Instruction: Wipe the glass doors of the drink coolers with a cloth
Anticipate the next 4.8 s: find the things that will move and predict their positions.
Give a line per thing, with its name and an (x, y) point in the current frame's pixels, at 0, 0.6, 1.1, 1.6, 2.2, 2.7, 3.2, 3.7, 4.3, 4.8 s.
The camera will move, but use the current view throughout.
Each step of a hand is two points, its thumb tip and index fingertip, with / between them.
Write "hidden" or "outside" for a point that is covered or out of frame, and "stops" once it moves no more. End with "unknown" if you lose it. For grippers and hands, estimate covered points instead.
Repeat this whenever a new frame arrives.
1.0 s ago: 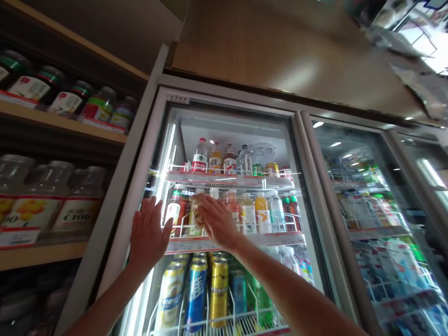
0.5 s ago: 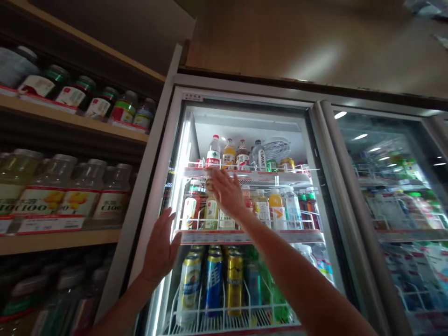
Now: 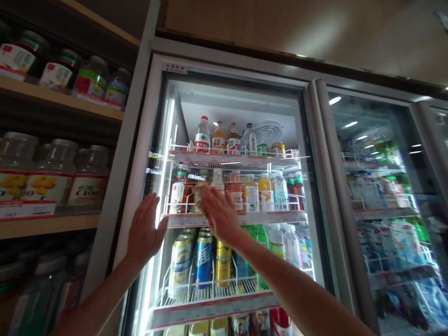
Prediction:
crumpled beige cloth: (201, 194) (283, 200) (260, 220) (210, 225) (240, 211) (190, 198) (198, 189) (253, 213) (160, 227) (217, 235)
left hand: (166, 218)/(160, 197) (206, 243)/(199, 221) (219, 250)/(218, 227) (213, 227)/(209, 216) (228, 219)/(241, 207) (211, 209)/(219, 192) (224, 204)/(224, 185) (238, 220)/(244, 203) (202, 225)/(199, 205) (197, 243)/(204, 225)
right hand: (210, 209)/(202, 197) (280, 218)/(280, 201) (265, 236)/(270, 215) (259, 257)/(263, 225) (289, 232)/(286, 217) (288, 233)/(283, 221) (288, 235)/(285, 220) (291, 237)/(288, 222) stops

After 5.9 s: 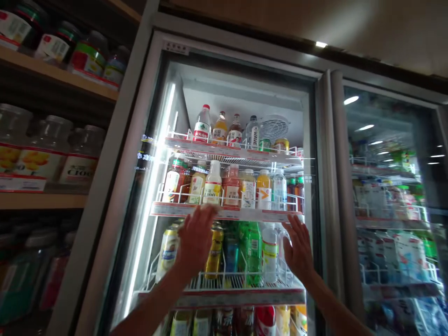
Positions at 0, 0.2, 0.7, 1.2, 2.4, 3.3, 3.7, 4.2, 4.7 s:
crumpled beige cloth: (208, 214) (229, 222) (227, 218) (239, 213) (246, 239) (250, 262) (247, 247) (233, 223) (203, 293)
left hand: (207, 232)/(216, 214) (212, 235)/(226, 217) (215, 233)/(224, 213) (212, 233)/(214, 208) (191, 235)/(185, 215) (183, 275)/(181, 252) (180, 292)/(179, 269) (175, 300)/(175, 276) (174, 304)/(175, 280)
right hand: (286, 238)/(282, 222) (284, 238)/(282, 222) (268, 245)/(266, 229) (254, 231)/(250, 217) (252, 261)/(246, 243) (253, 286)/(241, 267) (241, 278)/(234, 258) (229, 264)/(223, 245) (215, 304)/(203, 291)

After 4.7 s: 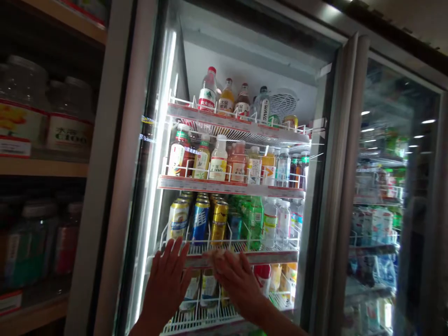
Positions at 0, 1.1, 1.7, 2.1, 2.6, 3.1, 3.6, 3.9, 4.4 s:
crumpled beige cloth: (216, 257) (278, 236) (314, 213) (311, 218) (230, 227) (169, 269) (181, 226) (199, 239) (229, 259)
left hand: (188, 266)/(189, 246) (188, 271)/(188, 250) (186, 271)/(189, 251) (184, 275)/(187, 252) (161, 306)/(172, 278) (134, 315)/(147, 285) (139, 285)/(142, 260) (149, 296)/(155, 270) (173, 312)/(182, 286)
right hand: (227, 264)/(215, 255) (278, 254)/(270, 239) (311, 235)/(313, 220) (304, 246)/(306, 232) (234, 259)/(223, 241) (181, 286)/(164, 275) (177, 271)/(169, 256) (200, 275)/(189, 261) (232, 281)/(222, 263)

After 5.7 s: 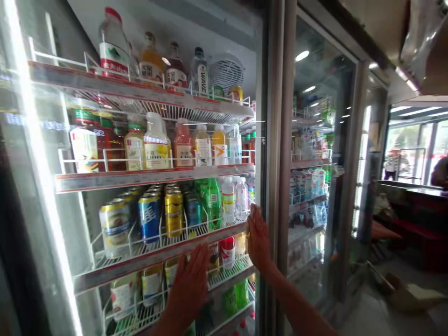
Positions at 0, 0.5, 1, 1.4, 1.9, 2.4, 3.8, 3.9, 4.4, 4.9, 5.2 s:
crumpled beige cloth: (252, 215) (258, 213) (260, 181) (261, 177) (222, 188) (238, 168) (99, 159) (162, 175) (143, 190) (24, 162) (64, 159)
left hand: (206, 276)/(210, 253) (209, 251)/(210, 229) (203, 240)/(202, 219) (197, 241)/(196, 219) (187, 234)/(185, 213) (172, 234)/(176, 213) (125, 176)/(119, 158) (168, 190)/(167, 171) (128, 200)/(132, 180) (87, 184)/(75, 161) (95, 176)/(89, 155)
right hand: (252, 240)/(250, 226) (255, 224)/(252, 210) (259, 206)/(259, 191) (258, 199)/(259, 183) (230, 203)/(220, 187) (228, 192)/(228, 173) (225, 187)/(225, 170) stops

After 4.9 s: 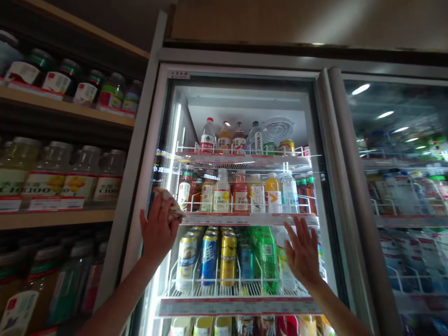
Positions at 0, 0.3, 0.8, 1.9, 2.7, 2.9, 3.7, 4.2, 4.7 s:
crumpled beige cloth: (169, 204) (182, 203) (205, 201) (219, 205) (173, 187) (175, 185) (226, 172) (255, 178) (259, 180)
left hand: (188, 219)/(186, 204) (192, 215)/(192, 200) (205, 210)/(204, 196) (215, 214)/(217, 200) (186, 196)/(177, 181) (186, 197)/(181, 181) (241, 190)/(238, 171) (261, 194)/(263, 180) (262, 204)/(264, 181)

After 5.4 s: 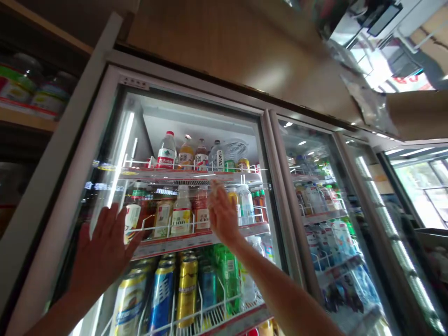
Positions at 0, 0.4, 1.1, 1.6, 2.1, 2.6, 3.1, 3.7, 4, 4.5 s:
crumpled beige cloth: (214, 190) (231, 198) (265, 215) (230, 227) (258, 208) (178, 176) (43, 330) (203, 231) (204, 245) (214, 263)
left hand: (141, 233)/(126, 208) (140, 235)/(123, 208) (138, 246)/(125, 218) (138, 263)/(127, 236) (140, 264)/(126, 237) (129, 279)/(122, 251) outside/(4, 306) (115, 332)/(114, 302) (118, 330)/(116, 299) (114, 335)/(116, 299)
right hand: (217, 206)/(214, 195) (236, 215)/(234, 201) (255, 234)/(255, 216) (241, 245)/(234, 230) (248, 226)/(247, 209) (185, 202)/(182, 181) (79, 332)/(46, 333) (207, 271)/(198, 249) (206, 283)/(197, 262) (220, 287)/(209, 268)

